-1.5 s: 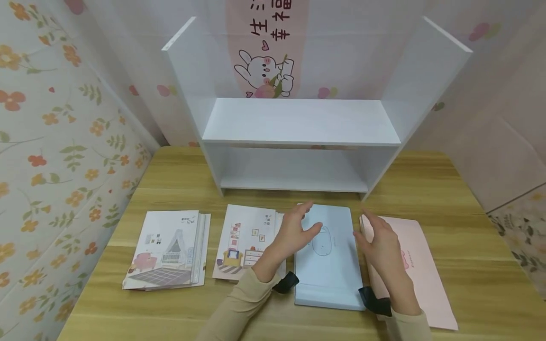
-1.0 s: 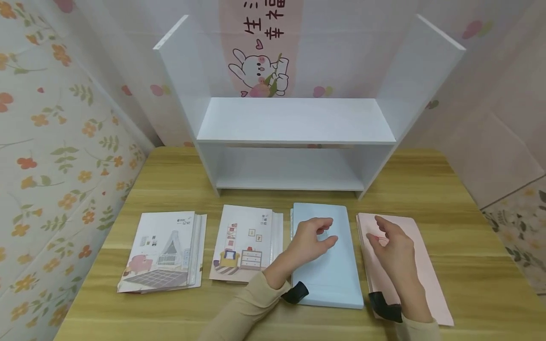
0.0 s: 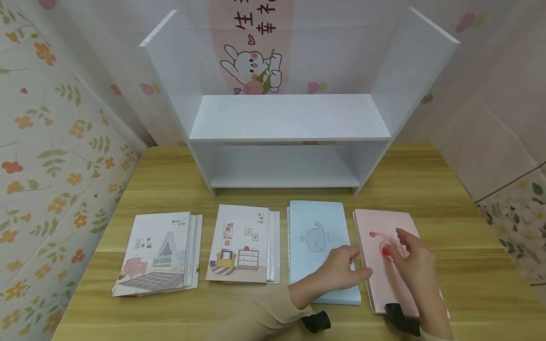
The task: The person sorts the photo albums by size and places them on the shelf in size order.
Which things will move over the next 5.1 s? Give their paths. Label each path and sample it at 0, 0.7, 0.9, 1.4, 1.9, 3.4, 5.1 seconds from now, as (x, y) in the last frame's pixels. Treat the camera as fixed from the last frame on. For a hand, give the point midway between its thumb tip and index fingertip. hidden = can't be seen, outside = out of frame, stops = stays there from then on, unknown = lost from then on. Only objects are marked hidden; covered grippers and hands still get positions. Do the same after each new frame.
pink elephant photo album stack: (398, 261) (398, 261) (398, 261) (396, 260) (395, 259) (414, 266) (425, 261)
left hand: (374, 266) (392, 282) (395, 291) (400, 294) (398, 295) (392, 298) (387, 292)
right hand: (397, 239) (425, 260) (433, 267) (435, 280) (434, 277) unknown

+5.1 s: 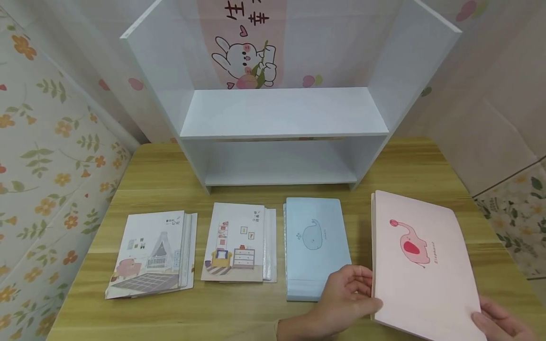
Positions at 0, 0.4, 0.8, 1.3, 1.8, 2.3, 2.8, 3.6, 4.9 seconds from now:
pink elephant photo album stack: (423, 263) (418, 259) (407, 252) (392, 242) (372, 232) (349, 224) (327, 220) (289, 216) (251, 208)
left hand: (384, 293) (377, 289) (365, 281) (349, 273) (330, 267) (309, 263) (287, 261) (250, 262) (209, 260)

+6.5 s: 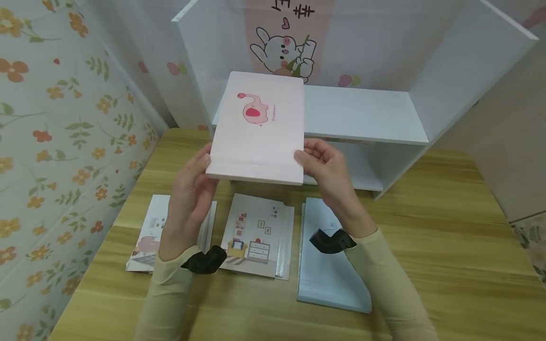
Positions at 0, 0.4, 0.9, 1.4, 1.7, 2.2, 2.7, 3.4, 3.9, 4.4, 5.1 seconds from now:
pink elephant photo album stack: (260, 124) (259, 115) (259, 111) (257, 113) (258, 114) (258, 112) (257, 107) (258, 104) stops
left hand: (214, 148) (214, 136) (214, 130) (213, 127) (212, 128) (215, 138) (218, 133) (219, 130) (219, 129) (219, 134) (226, 156)
right hand: (299, 150) (296, 140) (294, 134) (294, 132) (295, 134) (295, 144) (295, 139) (295, 136) (295, 135) (298, 140) (306, 157)

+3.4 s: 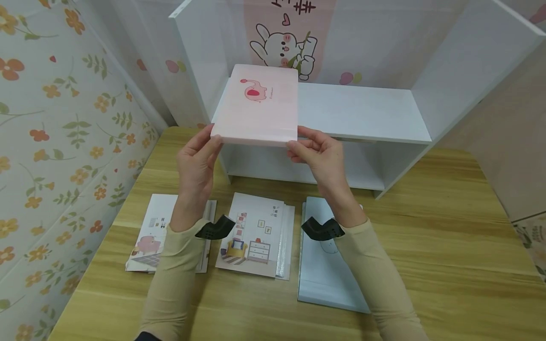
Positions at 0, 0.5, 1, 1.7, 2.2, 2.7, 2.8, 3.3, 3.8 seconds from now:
left hand: (218, 129) (218, 128) (218, 133) (225, 156) (240, 174) (260, 195) (264, 199) (284, 220) (297, 239)
right hand: (295, 135) (295, 134) (298, 139) (307, 156) (314, 169) (321, 183) (323, 186) (336, 204) (351, 221)

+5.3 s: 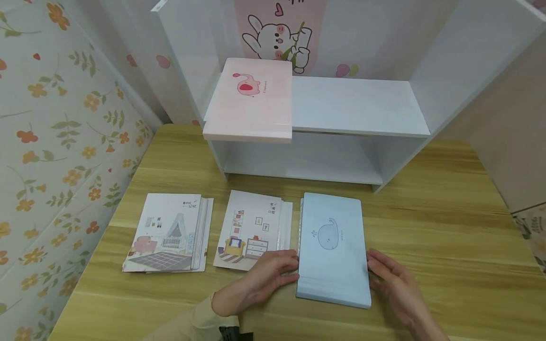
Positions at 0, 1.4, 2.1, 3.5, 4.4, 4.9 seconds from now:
blue whale photo album stack: (333, 247) (344, 251) (351, 254) (375, 236) (371, 182) (358, 153)
left hand: (301, 260) (306, 263) (312, 271) (323, 253) (315, 204) (307, 172)
right hand: (374, 257) (381, 262) (392, 267) (427, 262) (428, 207) (410, 171)

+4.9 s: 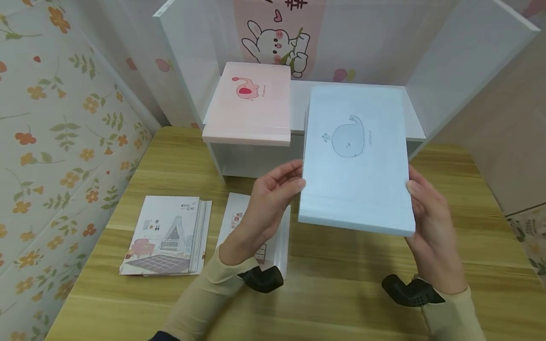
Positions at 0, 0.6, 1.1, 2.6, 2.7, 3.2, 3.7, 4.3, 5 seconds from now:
blue whale photo album stack: (356, 155) (347, 141) (347, 138) (339, 112) (339, 112) (339, 109) stops
left hand: (306, 174) (301, 156) (298, 165) (309, 153) (309, 153) (310, 149) (310, 147) (311, 146) (303, 156)
right hand: (407, 173) (393, 157) (400, 156) (388, 151) (388, 150) (387, 146) (386, 145) (387, 144) (387, 155)

